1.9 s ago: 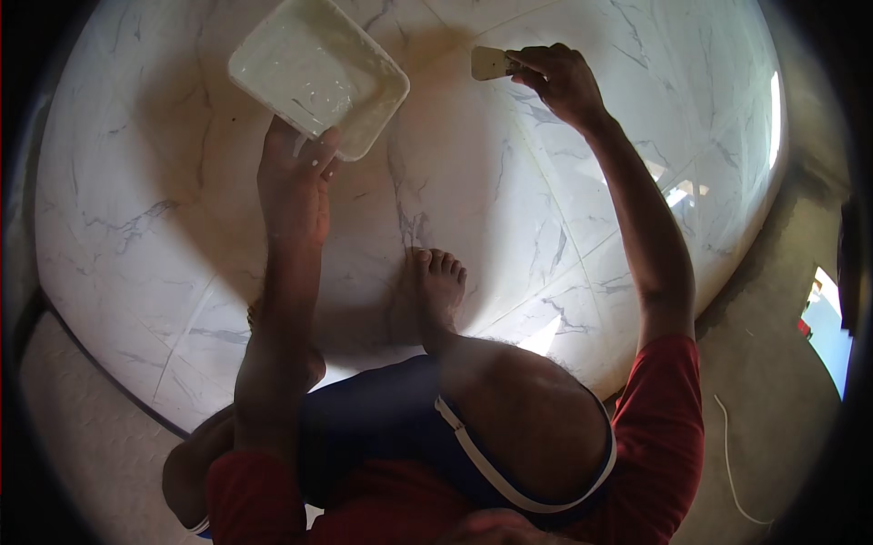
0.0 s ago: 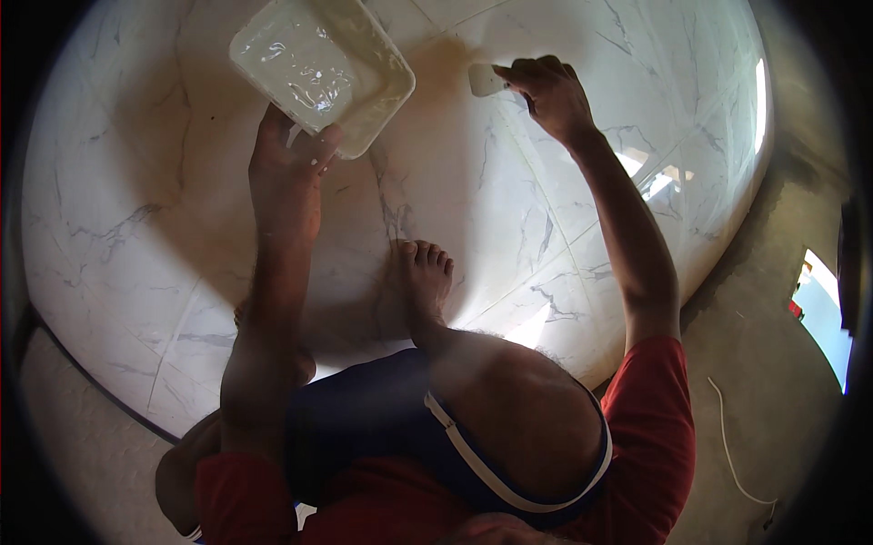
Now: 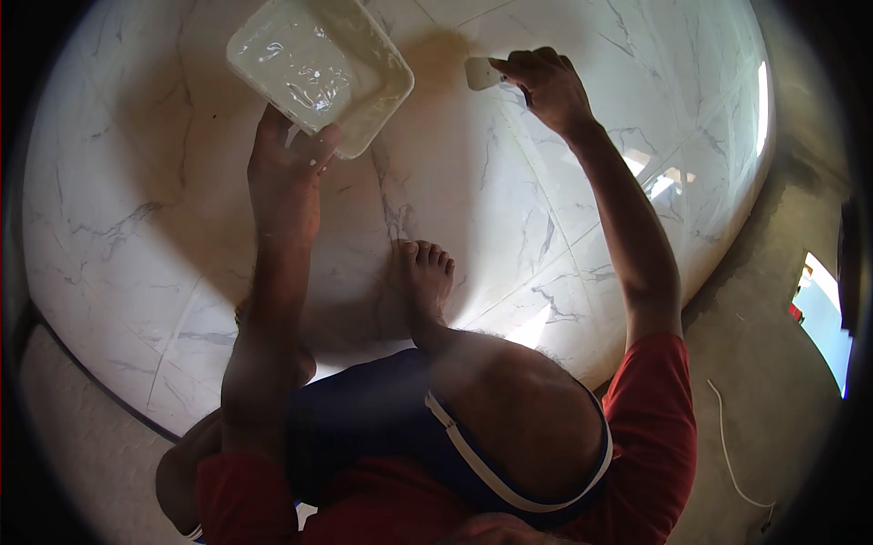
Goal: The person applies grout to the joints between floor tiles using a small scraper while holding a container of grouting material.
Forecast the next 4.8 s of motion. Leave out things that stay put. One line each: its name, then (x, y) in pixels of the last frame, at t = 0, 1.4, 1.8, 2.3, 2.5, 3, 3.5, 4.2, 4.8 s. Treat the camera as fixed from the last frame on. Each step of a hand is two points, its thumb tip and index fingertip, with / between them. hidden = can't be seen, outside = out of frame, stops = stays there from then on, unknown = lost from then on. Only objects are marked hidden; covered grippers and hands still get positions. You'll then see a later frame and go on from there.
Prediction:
white plastic grout container: (321, 69) (363, 80) (420, 114) (388, 106) (377, 102) (409, 94) (400, 99) (405, 94) (446, 133)
small grout scraper: (487, 72) (515, 121) (522, 146) (467, 37) (472, 67) (552, 186) (519, 129) (552, 183) (455, 144)
left hand: (333, 131)/(301, 93) (366, 142)/(334, 95) (416, 168)/(392, 118) (391, 160)/(365, 120) (387, 154)/(358, 114) (409, 151)/(384, 104) (401, 157)/(374, 112) (406, 152)/(377, 105) (447, 202)/(427, 148)
right hand: (520, 80)/(497, 65) (549, 129)/(526, 114) (544, 170)/(544, 145) (482, 51)/(482, 45) (489, 83)/(491, 77) (558, 198)/(563, 189) (546, 139)/(534, 123) (558, 195)/(561, 183) (462, 159)/(475, 164)

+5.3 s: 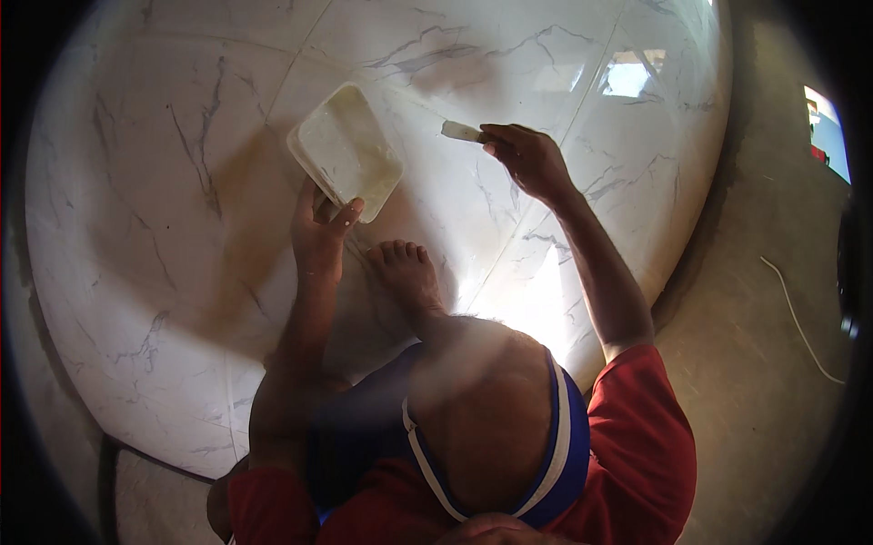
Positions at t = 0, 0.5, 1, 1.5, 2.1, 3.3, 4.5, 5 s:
white plastic grout container: (345, 150) (326, 149) (317, 148) (327, 147) (323, 148) (327, 144) stops
small grout scraper: (465, 132) (468, 105) (489, 122) (487, 114) (476, 132) (487, 140) (490, 137) (513, 155)
left hand: (362, 202)/(329, 165) (344, 202)/(308, 166) (337, 204)/(301, 169) (345, 205)/(305, 165) (342, 206)/(306, 167) (346, 201)/(310, 161) stops
right hand: (488, 144)/(485, 130) (497, 102)/(471, 95) (513, 133)/(494, 118) (512, 119)/(490, 107) (513, 130)/(487, 120) (500, 153)/(498, 143) (500, 153)/(497, 141) (519, 168)/(521, 160)

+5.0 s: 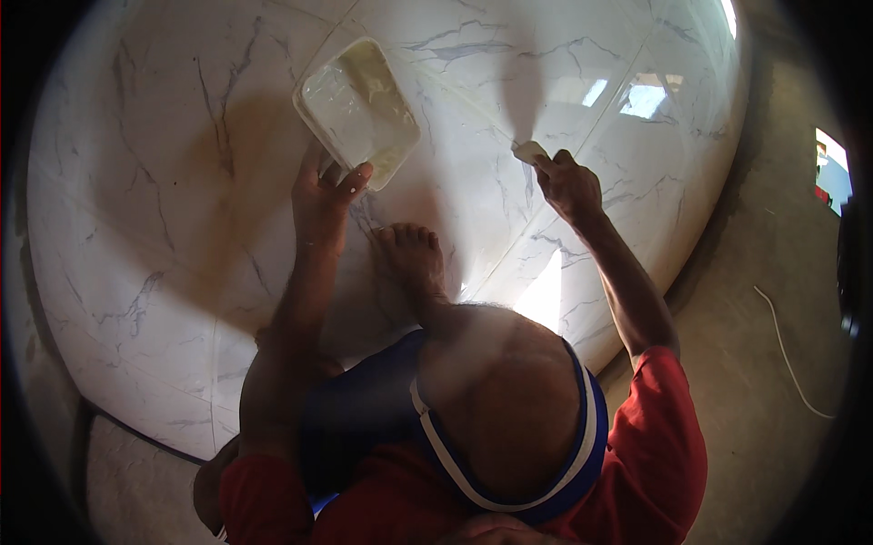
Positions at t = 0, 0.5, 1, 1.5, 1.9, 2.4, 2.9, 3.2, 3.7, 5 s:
white plastic grout container: (357, 112) (396, 143) (419, 132) (405, 117) (403, 123) (395, 120) (399, 120) (393, 118) (393, 116) (403, 117)
small grout scraper: (532, 154) (413, 147) (490, 153) (502, 140) (497, 136) (519, 139) (523, 150) (507, 171) (509, 152) (527, 164)
left hand: (370, 168)/(339, 129) (395, 195)/(369, 149) (420, 185)/(390, 138) (411, 175)/(378, 130) (410, 181)/(375, 133) (400, 179)/(366, 132) stops
right hand: (537, 167)/(539, 160) (442, 161)/(439, 157) (503, 178)/(507, 161) (503, 167)/(512, 152) (503, 163)/(510, 149) (529, 160)/(531, 147) (512, 171)/(524, 163) (501, 186)/(513, 182) (501, 167)/(516, 166) (512, 182)/(522, 182)

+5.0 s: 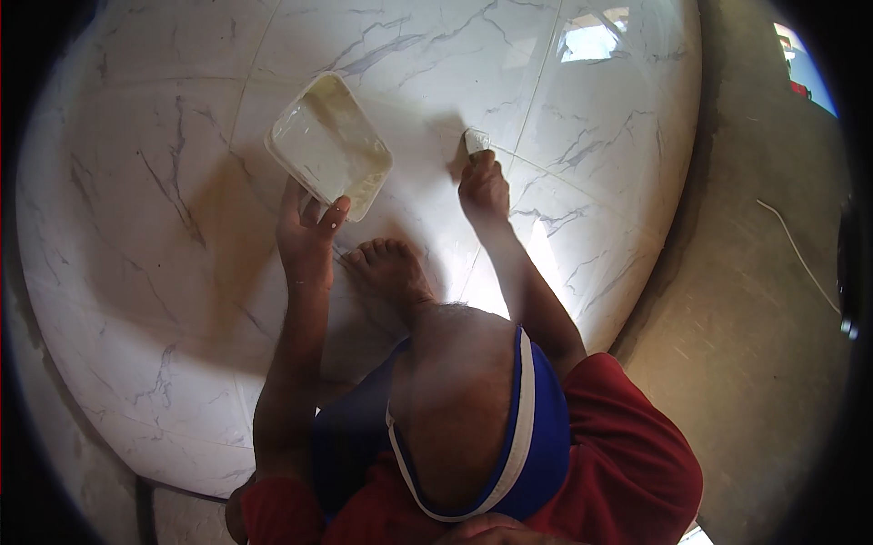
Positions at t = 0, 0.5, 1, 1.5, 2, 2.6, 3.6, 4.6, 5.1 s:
white plastic grout container: (330, 144) (329, 146) (333, 149) (339, 150) (335, 146) (341, 151) (358, 156) (364, 160) (369, 159)
small grout scraper: (477, 143) (474, 133) (483, 159) (482, 165) (481, 166) (505, 166) (431, 181) (521, 155) (521, 145)
left hand: (346, 203)/(307, 167) (343, 201)/(306, 165) (349, 204)/(312, 170) (355, 207)/(318, 170) (348, 202)/(313, 165) (356, 206)/(321, 171) (371, 214)/(339, 169) stops
right hand: (468, 166)/(479, 162) (476, 148)/(484, 152) (485, 172)/(494, 173) (480, 185)/(489, 181) (487, 176)/(494, 177) (500, 181)/(510, 180) (456, 207)/(448, 192) (530, 171)/(532, 157) (525, 164)/(528, 151)

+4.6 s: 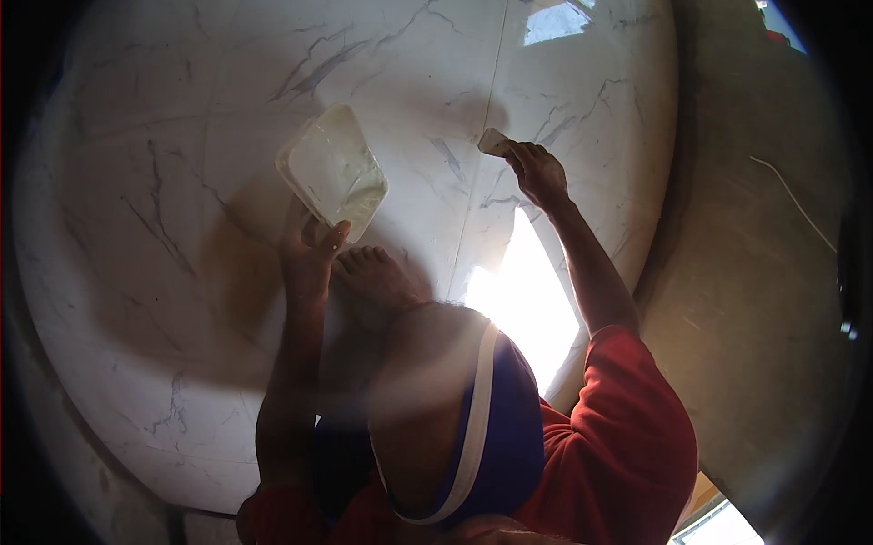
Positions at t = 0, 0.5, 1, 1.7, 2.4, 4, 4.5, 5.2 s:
white plastic grout container: (331, 172) (335, 170) (323, 167) (331, 164) (390, 142) (349, 139) (336, 136) (380, 128)
small grout scraper: (496, 143) (495, 133) (494, 166) (471, 197) (414, 158) (490, 174) (506, 171) (494, 177)
left hand: (347, 227)/(312, 187) (348, 227)/(312, 184) (339, 222)/(304, 185) (341, 221)/(309, 185) (387, 190)/(363, 150) (315, 182)/(315, 138) (308, 185)/(306, 141) (340, 176)/(338, 127)
right hand: (507, 158)/(508, 143) (502, 152)/(504, 138) (497, 180)/(500, 175) (476, 216)/(480, 205) (425, 200)/(425, 196) (489, 187)/(494, 180) (505, 185)/(507, 180) (492, 199)/(497, 188)

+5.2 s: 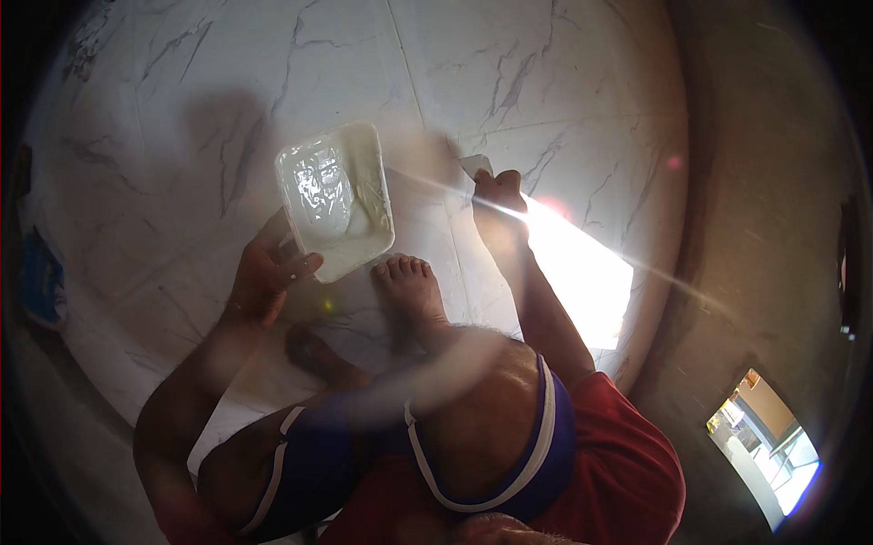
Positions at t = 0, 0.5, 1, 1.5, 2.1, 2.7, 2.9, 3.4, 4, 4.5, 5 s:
white plastic grout container: (336, 199) (334, 201) (334, 200) (336, 196) (377, 172) (391, 146) (376, 152) (380, 162) stops
small grout scraper: (477, 168) (499, 149) (482, 142) (462, 184) (402, 191) (517, 141) (515, 152) (518, 151) (535, 155) (536, 149) (540, 149)
left hand: (318, 261)/(307, 209) (320, 257)/(307, 210) (319, 257)/(309, 209) (328, 251)/(311, 208) (370, 220)/(350, 173) (382, 193)/(360, 150) (368, 200)/(347, 160) (370, 212)/(351, 169) (367, 219)/(355, 180) stops
right hand: (483, 190)/(485, 177) (499, 175)/(504, 156) (487, 163)/(489, 154) (477, 219)/(478, 201) (428, 217)/(423, 207) (518, 167)/(525, 148) (513, 175)/(520, 156) (523, 167)/(526, 159) (543, 169)/(546, 160) (537, 171)/(542, 155) (546, 164)/(548, 156)

